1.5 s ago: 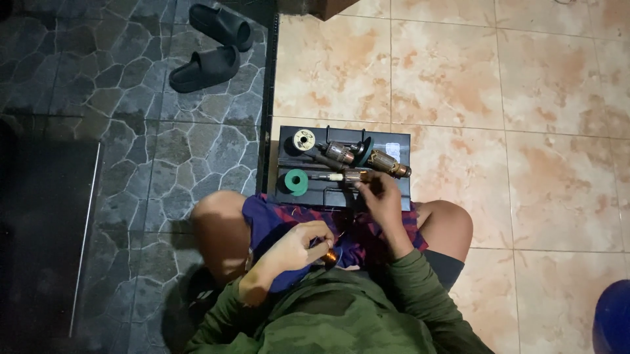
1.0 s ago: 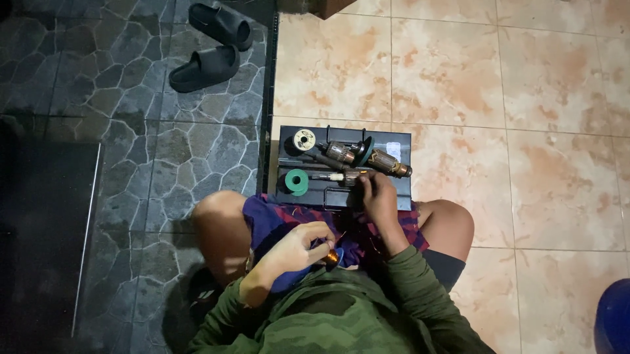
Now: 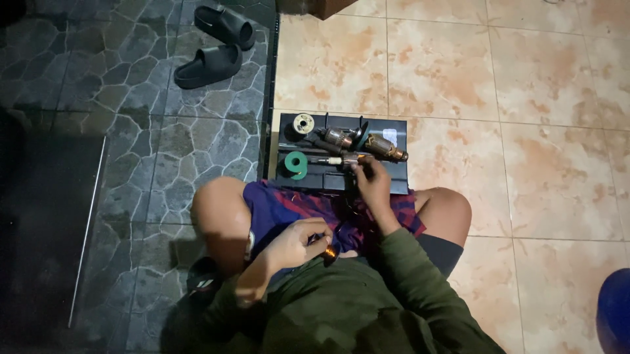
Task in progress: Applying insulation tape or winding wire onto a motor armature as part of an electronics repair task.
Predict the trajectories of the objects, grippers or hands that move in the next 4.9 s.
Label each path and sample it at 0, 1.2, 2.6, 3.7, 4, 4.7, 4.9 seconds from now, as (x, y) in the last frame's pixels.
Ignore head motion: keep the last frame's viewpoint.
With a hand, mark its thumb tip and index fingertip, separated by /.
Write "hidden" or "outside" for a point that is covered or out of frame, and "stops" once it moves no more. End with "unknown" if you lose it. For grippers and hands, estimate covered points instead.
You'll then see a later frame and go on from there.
small spool of copper wire: (330, 253) (327, 263) (322, 260) (329, 248) (336, 212) (330, 200) (329, 203)
left hand: (327, 237)/(326, 246) (323, 249)/(324, 257) (320, 247)/(321, 254) (325, 236)/(325, 241) (332, 203)/(333, 208) (331, 188)/(328, 190) (329, 190)/(325, 193)
right hand: (352, 166)/(360, 162) (346, 160)/(347, 161) (379, 155)/(374, 151) (360, 153)/(362, 153) (349, 154)/(351, 152) (391, 150)/(392, 147) (361, 159)/(368, 154)

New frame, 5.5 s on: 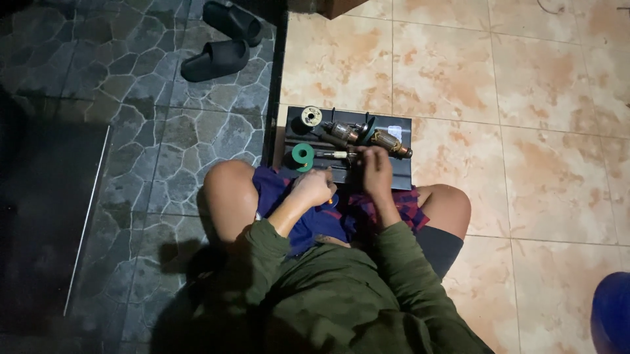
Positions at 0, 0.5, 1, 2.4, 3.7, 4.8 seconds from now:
left hand: (332, 187)/(328, 191) (332, 187)/(328, 191) (332, 188)/(328, 192) (333, 187)/(331, 184) (332, 189)/(330, 176) (332, 188)/(330, 174)
right hand: (368, 152)/(365, 151) (359, 156)/(370, 151) (359, 152)/(362, 152) (400, 145)/(397, 143) (366, 148)/(368, 148) (371, 146)/(374, 146)

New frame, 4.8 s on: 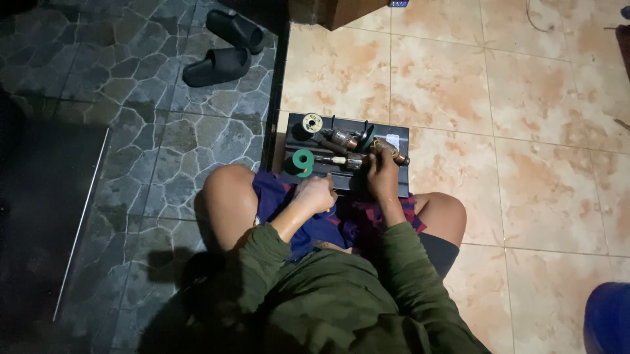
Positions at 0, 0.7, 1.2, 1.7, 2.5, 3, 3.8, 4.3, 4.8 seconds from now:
right hand: (371, 152)/(374, 152) (349, 158)/(354, 155) (352, 156)/(353, 156) (363, 157)/(372, 154) (361, 162)/(366, 161) (358, 156)/(361, 158) (352, 159)/(353, 153) (347, 165)/(348, 159) (344, 161)/(344, 157)

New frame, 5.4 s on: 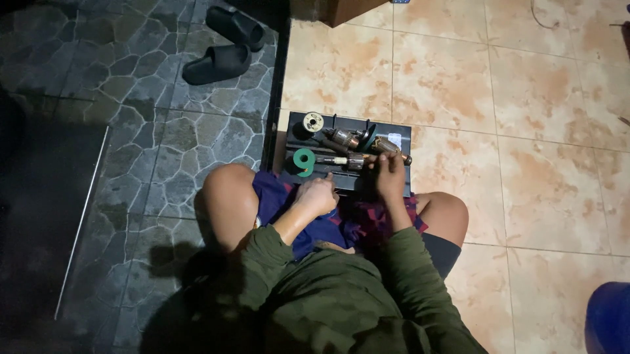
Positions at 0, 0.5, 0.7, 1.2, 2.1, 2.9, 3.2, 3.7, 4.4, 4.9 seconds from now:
right hand: (378, 157)/(377, 155) (363, 165)/(367, 164) (366, 163)/(368, 162) (365, 158)/(368, 159) (348, 171)/(362, 157) (370, 161)/(371, 155) (365, 159)/(367, 154) (370, 154)/(371, 151) (364, 157)/(372, 152) (366, 159)/(372, 153)

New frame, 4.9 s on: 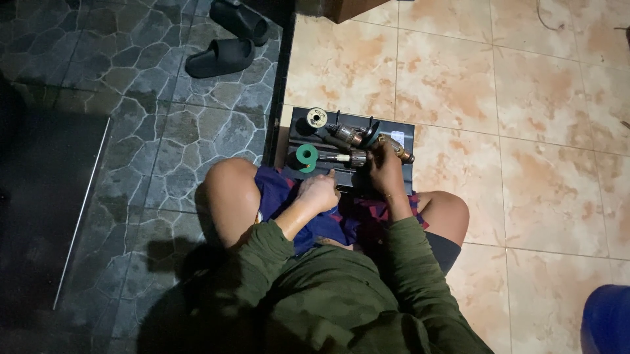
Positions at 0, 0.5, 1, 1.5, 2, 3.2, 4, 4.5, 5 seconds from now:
right hand: (368, 155)/(374, 148) (354, 154)/(360, 144) (396, 152)/(401, 142) (362, 159)/(367, 156) (365, 155)/(367, 156) (363, 161)/(367, 158) (389, 149)/(388, 149) (368, 157)/(372, 157) (357, 151)/(357, 152)

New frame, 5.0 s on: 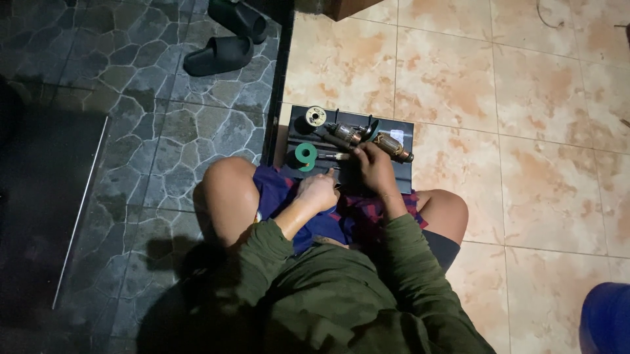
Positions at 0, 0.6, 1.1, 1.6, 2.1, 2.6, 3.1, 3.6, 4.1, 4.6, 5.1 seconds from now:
left hand: (331, 192)/(330, 172) (331, 193)/(329, 174) (331, 192)/(330, 175) (329, 193)/(329, 173) (331, 192)/(329, 174) (332, 193)/(329, 179) (331, 192)/(329, 174) (332, 192)/(331, 174) (329, 192)/(329, 177) (332, 194)/(331, 172) (334, 218)/(333, 216)
right hand: (356, 151)/(356, 151) (351, 159)/(353, 157) (371, 147)/(373, 146) (348, 162)/(355, 151) (354, 158)/(356, 158) (351, 155)/(353, 154) (383, 153)/(380, 152) (369, 158)/(374, 155) (347, 155)/(355, 153) (366, 149)/(374, 143) (354, 251)/(353, 250)

